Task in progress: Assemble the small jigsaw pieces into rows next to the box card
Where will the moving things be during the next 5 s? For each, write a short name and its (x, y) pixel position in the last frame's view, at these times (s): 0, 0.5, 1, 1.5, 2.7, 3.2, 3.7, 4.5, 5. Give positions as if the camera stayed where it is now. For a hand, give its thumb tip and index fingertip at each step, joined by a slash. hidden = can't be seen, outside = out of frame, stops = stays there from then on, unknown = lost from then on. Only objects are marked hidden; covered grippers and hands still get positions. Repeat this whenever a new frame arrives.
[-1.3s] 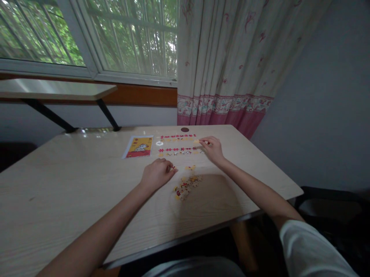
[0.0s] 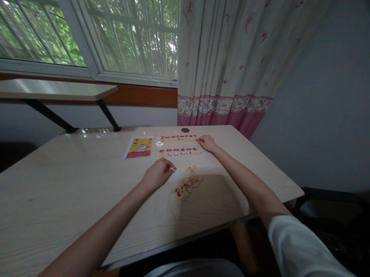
yellow jigsaw piece with dark red spot: (173, 168) (174, 168) (176, 164) (193, 145) (203, 138) stops
yellow jigsaw piece with small mark: (190, 168) (190, 168) (190, 168) (190, 168) (190, 168) (190, 168) (186, 168) (180, 167) (180, 165)
left hand: (173, 170)/(173, 169) (175, 169)/(175, 169) (177, 163)/(175, 161) (175, 163)/(175, 159) (177, 165)/(177, 164) (180, 171)/(187, 168) (180, 172)/(180, 170) (179, 169)/(181, 169) (179, 164)/(178, 163)
right hand: (199, 141)/(196, 140) (198, 141)/(195, 140) (181, 166)/(181, 164) (195, 148)/(195, 148) (205, 139)/(205, 139) (203, 140)/(202, 139) (195, 149)/(194, 149) (188, 166)/(186, 166) (183, 168)/(183, 161)

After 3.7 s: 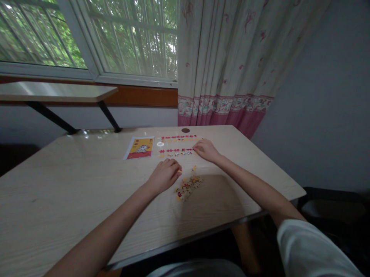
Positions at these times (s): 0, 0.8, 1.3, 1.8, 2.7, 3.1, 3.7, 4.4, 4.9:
yellow jigsaw piece with small mark: (187, 168) (181, 167) (180, 165) (182, 165) (207, 138) stops
left hand: (180, 172)/(181, 170) (180, 170)/(182, 169) (180, 164)/(179, 163) (181, 164)/(181, 162) (177, 164)/(178, 161) (177, 164)/(179, 162) stops
right hand: (195, 149)/(194, 149) (189, 166)/(187, 166) (184, 169)/(183, 161) (185, 168)/(185, 162) (209, 139)/(210, 137) (207, 140)/(207, 138) (208, 140)/(208, 138) (197, 163)/(192, 161) (197, 170)/(195, 168)

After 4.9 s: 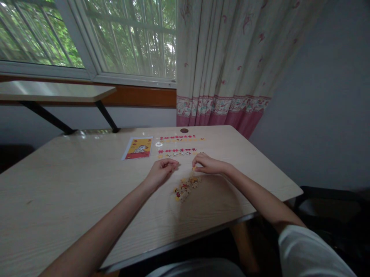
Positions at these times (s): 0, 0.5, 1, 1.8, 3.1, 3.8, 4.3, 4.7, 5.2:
yellow and white jigsaw piece: (194, 168) (186, 169) (181, 167) (196, 151) (208, 152) stops
white jigsaw piece with black lines: hidden hidden hidden hidden (181, 168) (182, 167) (194, 153) (205, 145) (215, 152)
left hand: (177, 166)/(179, 164) (181, 171)/(182, 171) (178, 166)/(178, 168) (179, 174)/(192, 172) (180, 168)/(180, 168) (179, 169)/(180, 168) (184, 174)/(185, 173) (186, 183)/(184, 180) (182, 178)/(183, 179)
right hand: (195, 170)/(194, 168) (189, 172)/(187, 169) (185, 168)/(186, 167) (201, 151)/(200, 150) (211, 152)/(210, 152) (186, 168)/(186, 166) (197, 154)/(196, 154) (207, 146)/(207, 146) (217, 151)/(217, 153)

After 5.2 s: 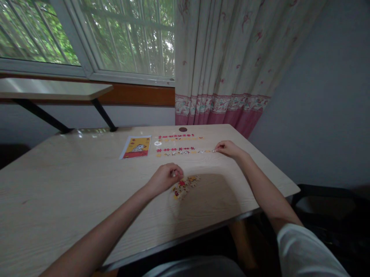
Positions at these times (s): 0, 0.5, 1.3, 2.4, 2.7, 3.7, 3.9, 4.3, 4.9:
white, black and yellow jigsaw piece: (175, 174) (175, 175) (178, 171) (180, 164) (180, 163) (158, 161) stops
red jigsaw piece: (182, 183) (182, 183) (182, 183) (182, 183) (182, 183) (182, 182) (183, 180) (181, 177) (177, 169)
left hand: (180, 176)/(182, 177) (174, 173)/(174, 172) (176, 174)/(175, 174) (179, 167)/(178, 163) (180, 168)/(179, 164) (157, 163)/(156, 161) (157, 163)/(156, 161) (178, 175)/(179, 176) unknown
right hand: (216, 150)/(216, 151) (217, 147)/(216, 149) (183, 172)/(183, 171) (186, 164)/(186, 165) (186, 165)/(186, 165) (185, 185)/(183, 182) (184, 182)/(184, 182) (183, 176)/(182, 176) (183, 168)/(183, 167)

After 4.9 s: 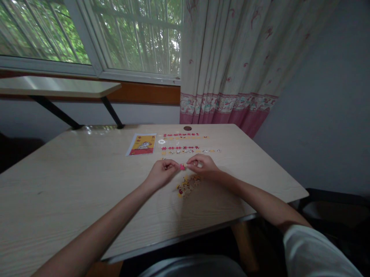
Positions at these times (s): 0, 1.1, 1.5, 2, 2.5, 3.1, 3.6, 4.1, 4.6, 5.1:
red jigsaw piece: (182, 167) (196, 152) (195, 154) (200, 141) (202, 134) stops
yellow patterned jigsaw piece: hidden hidden hidden hidden hidden hidden (190, 177) (189, 177) (185, 172) (186, 169)
right hand: (187, 167)/(187, 165) (200, 154)/(199, 153) (199, 155)/(198, 154) (204, 141)/(204, 142) (204, 134)/(204, 135) (201, 138)/(201, 139) (193, 179)/(191, 176) (191, 176)/(192, 176) (192, 174)/(189, 172) (192, 169)/(192, 169)

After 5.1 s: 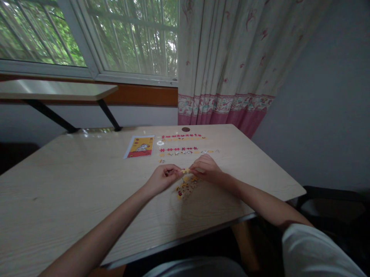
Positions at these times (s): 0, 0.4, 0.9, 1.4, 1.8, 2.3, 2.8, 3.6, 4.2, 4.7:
yellow patterned jigsaw piece: (185, 171) (196, 155) (174, 160) stops
yellow jigsaw piece with black and white markings: hidden hidden hidden hidden (193, 179) (194, 179) (194, 177) (191, 171) (183, 169) (182, 167)
right hand: (191, 171)/(191, 170) (200, 156)/(200, 156) (178, 160)/(178, 160) (183, 161)/(181, 161) (197, 182)/(192, 179) (196, 182)/(195, 180) (196, 178)/(197, 177) (190, 172)/(190, 170) (186, 167)/(185, 164) (185, 168)/(185, 166)

